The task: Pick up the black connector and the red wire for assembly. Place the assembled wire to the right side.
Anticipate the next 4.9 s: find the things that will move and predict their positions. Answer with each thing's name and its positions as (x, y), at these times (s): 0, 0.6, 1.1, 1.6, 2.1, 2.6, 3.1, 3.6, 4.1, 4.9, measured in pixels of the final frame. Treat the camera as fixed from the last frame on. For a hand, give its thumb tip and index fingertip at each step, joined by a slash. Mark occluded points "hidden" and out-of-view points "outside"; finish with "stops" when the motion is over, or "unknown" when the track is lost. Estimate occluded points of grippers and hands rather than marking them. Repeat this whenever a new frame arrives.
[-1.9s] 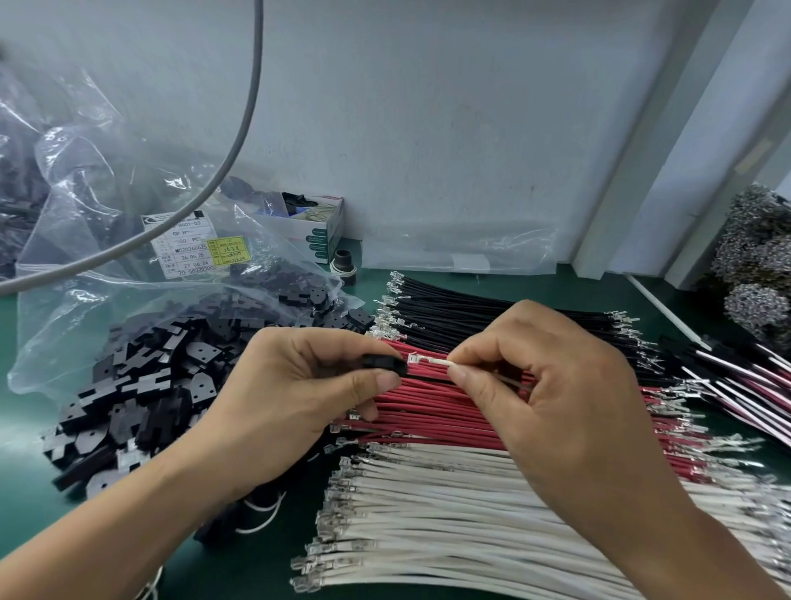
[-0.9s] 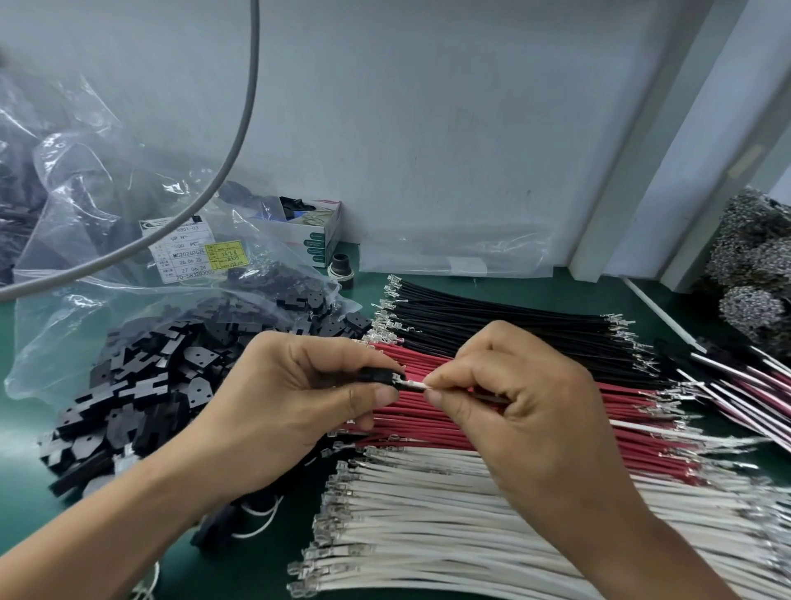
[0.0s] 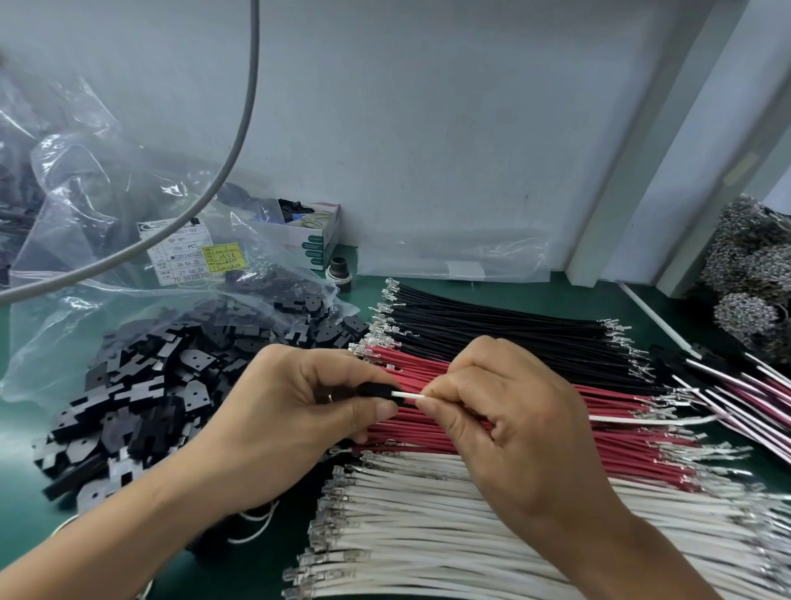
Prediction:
black connector with wires: (376, 391) (347, 306) (553, 333) (705, 353) stops
white wire: (410, 396) (427, 319) hidden hidden hidden hidden hidden hidden hidden hidden
black connector: hidden hidden (248, 502) (267, 460) (255, 418) (280, 329) (323, 343) (361, 368) (361, 374) (378, 387)
black wire: hidden hidden hidden hidden (433, 313) (443, 307) (453, 301) (434, 364) (429, 378) (417, 386)
left hand: (390, 408)/(402, 388) (324, 329)/(336, 293) (266, 507)/(289, 425) (272, 493)/(287, 434) (272, 433)/(275, 405) (310, 342)/(315, 323) (341, 360)/(356, 330) (378, 393)/(389, 355) (387, 399)/(391, 366) (394, 411)/(402, 378)
right hand: (419, 388)/(429, 403) (482, 330)/(478, 326) unknown

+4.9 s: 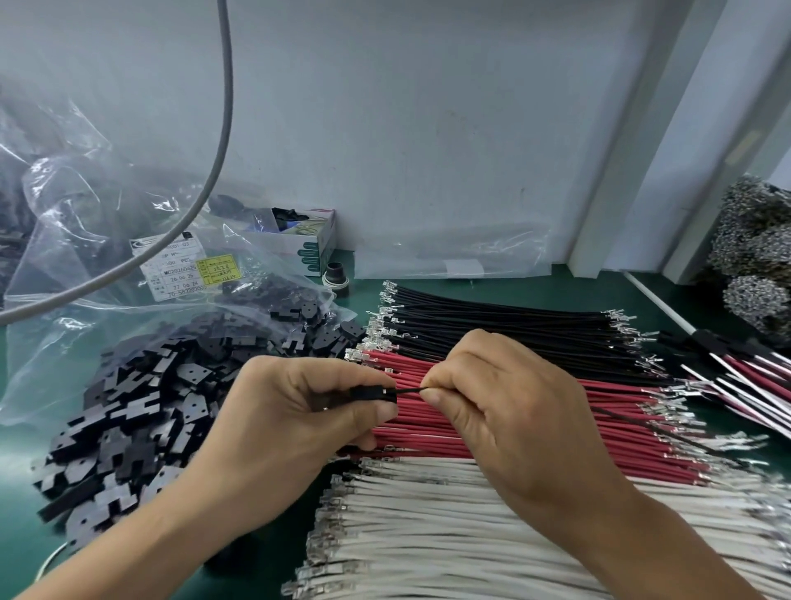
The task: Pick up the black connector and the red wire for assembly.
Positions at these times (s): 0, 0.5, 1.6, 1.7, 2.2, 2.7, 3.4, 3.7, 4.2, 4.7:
black connector: (371, 393) (370, 400) (344, 337) (349, 351) (363, 363) (362, 365) (369, 386) (367, 396) (367, 391) (360, 384)
black wire: (412, 390) (405, 398) (427, 342) (427, 344) (422, 353) (419, 369) (416, 393) (409, 405) (414, 402) (417, 394)
red wire: hidden hidden (431, 354) (430, 351) (417, 364) (411, 366) (414, 385) (410, 399) (421, 396) (416, 387)
left hand: (388, 418)/(396, 383) (390, 418)/(399, 392) (336, 346)/(342, 326) (350, 358)/(357, 340) (357, 364)/(371, 359) (361, 373)/(366, 368) (386, 417)/(390, 376) (382, 419)/(389, 384) (382, 406)/(388, 378) (372, 400)/(379, 371)
right hand: (427, 377)/(431, 388) (421, 384)/(426, 400) (470, 372)/(444, 355) (465, 368)/(439, 346) (447, 369)/(436, 364) (443, 373)/(439, 375) (434, 388)/(427, 391) (420, 403)/(425, 414) (426, 412)/(432, 414) (410, 457)/(411, 462)

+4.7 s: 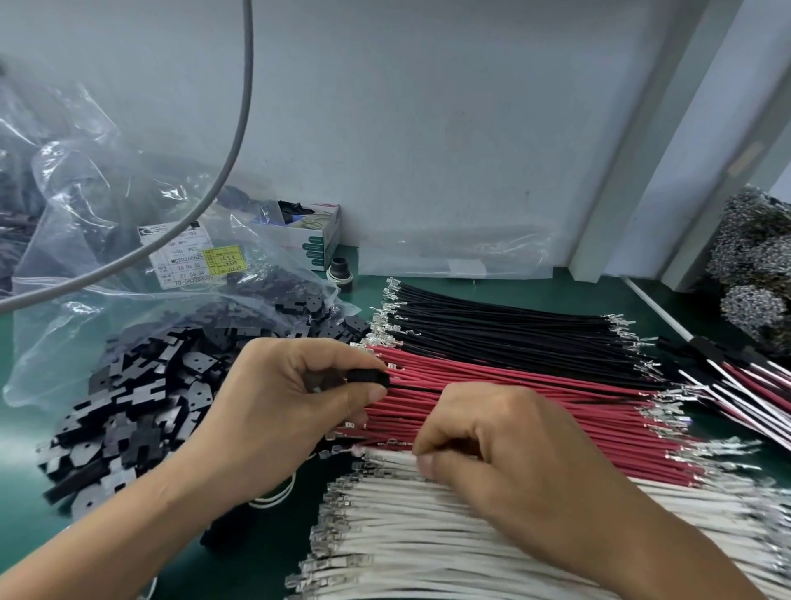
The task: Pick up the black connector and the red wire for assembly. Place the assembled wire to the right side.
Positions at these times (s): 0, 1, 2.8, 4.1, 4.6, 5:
black connector: (367, 377) (370, 390) hidden (712, 349) stops
white wire: (408, 460) (406, 393) hidden (780, 386) stops
black connector: hidden hidden (305, 366) (285, 360) (341, 340) (372, 358)
black wire: hidden hidden hidden (453, 347) (454, 343) (435, 351)
left hand: (379, 393)/(386, 365) (391, 414)/(399, 381) (329, 365)/(335, 344) (322, 358)/(303, 349) (333, 340)/(345, 327) (381, 386)/(384, 345)
right hand: (414, 450)/(415, 455) (428, 385)/(420, 388) (670, 357)/(653, 343) (491, 346)/(482, 344) (496, 346)/(475, 329) (469, 350)/(458, 345)

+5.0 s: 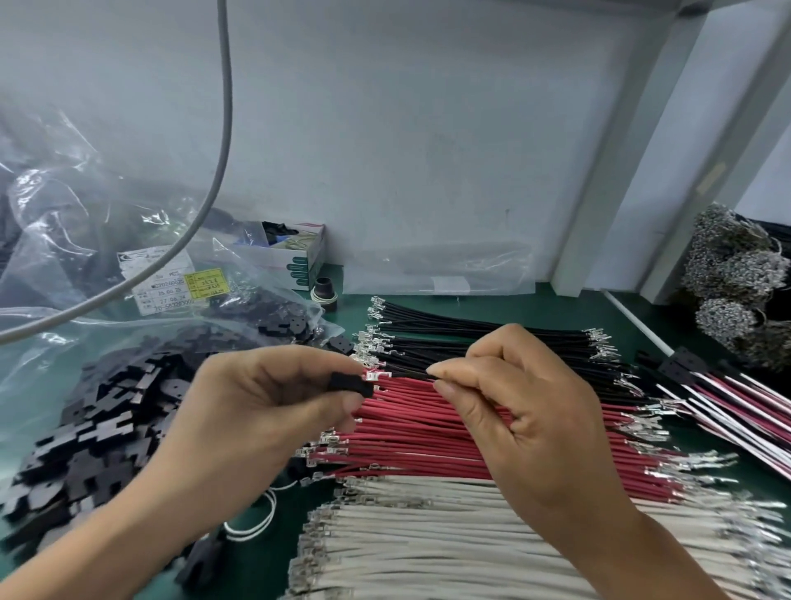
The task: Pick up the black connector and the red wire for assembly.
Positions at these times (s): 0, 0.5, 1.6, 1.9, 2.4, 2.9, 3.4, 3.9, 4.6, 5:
black connector: (350, 384) (350, 394) (359, 409) (330, 358) (327, 355) (348, 363) (359, 378) (366, 384) (371, 400) (378, 409)
black wire: (413, 375) (411, 393) (393, 407) (402, 361) (418, 361) (411, 363) (409, 374) (411, 379) hidden hidden
red wire: hidden hidden hidden (382, 390) (378, 387) (411, 375) (412, 387) (409, 391) (411, 409) (405, 413)
left hand: (358, 412)/(362, 370) (361, 425)/(369, 387) (367, 424)/(375, 390) (345, 372)/(341, 345) (341, 368)/(334, 340) (334, 367)/(349, 345) (343, 381)/(363, 369) (350, 381)/(368, 370) (371, 400)/(369, 387) (371, 408)/(378, 403)
right hand: (446, 374)/(436, 368) (437, 390)/(428, 388) (407, 393)/(409, 399) (405, 395)/(402, 389) (391, 420)/(382, 401) (441, 386)/(426, 379) (434, 392)/(425, 393) (435, 389)/(428, 407) (427, 407)/(431, 427) (421, 409)/(417, 426)

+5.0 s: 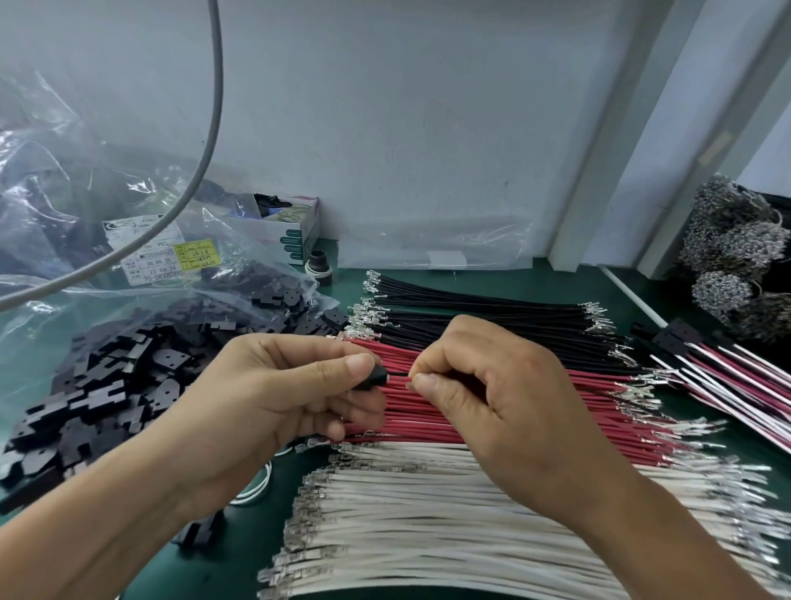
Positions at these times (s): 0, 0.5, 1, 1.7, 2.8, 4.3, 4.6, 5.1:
black connector: (373, 375) (365, 373) (365, 370) (342, 366) (334, 356) (340, 382) (322, 332) (471, 333)
black wire: hidden (462, 386) (408, 386) (398, 382) (413, 379) hidden (422, 343) hidden
red wire: (400, 379) (402, 380) (411, 376) (398, 376) (413, 371) (379, 393) (404, 350) hidden
white wire: hidden hidden hidden (394, 392) (410, 344) (376, 388) (410, 347) (529, 354)
left hand: (366, 373)/(373, 370) (371, 397)/(385, 377) (378, 386)/(375, 378) (354, 388)/(365, 357) (352, 382)/(354, 358) (358, 403)/(364, 390) (332, 356)/(339, 335) unknown
right hand: (416, 374)/(412, 392) (412, 381)/(415, 400) (415, 380)/(428, 379) (425, 391)/(421, 397) (452, 344)/(448, 344) (395, 380)/(392, 386) (418, 355)/(424, 345) unknown

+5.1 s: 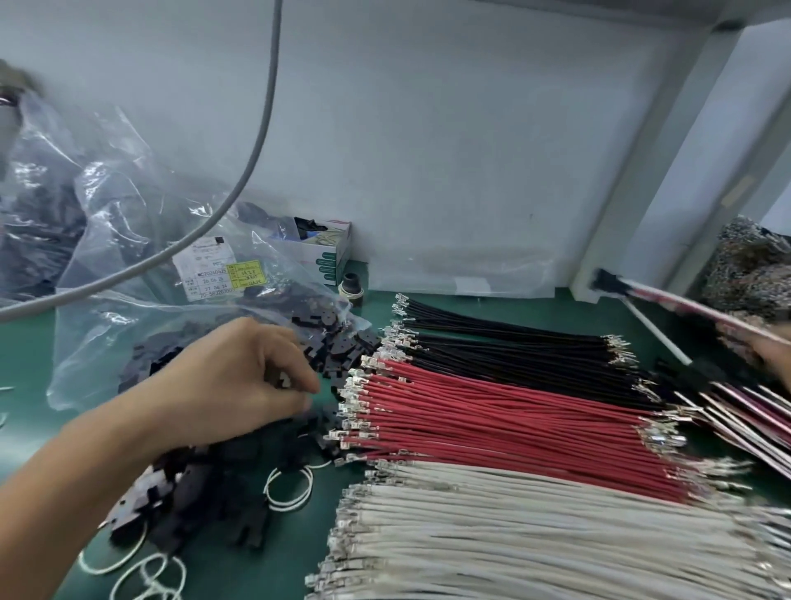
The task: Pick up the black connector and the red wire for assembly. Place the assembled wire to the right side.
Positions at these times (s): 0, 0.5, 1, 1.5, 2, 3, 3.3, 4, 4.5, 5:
black connector: (510, 363) (617, 369) (706, 374) stops
white wire: (573, 389) (670, 400) (762, 411) stops
black connector: hidden hidden (307, 406) (313, 354) (345, 363) (379, 389) (374, 393) (378, 390) (387, 392) (392, 384)
black wire: hidden hidden (436, 341) (457, 313) (442, 360) (428, 385) (419, 393) (419, 392) (418, 395) (417, 381)

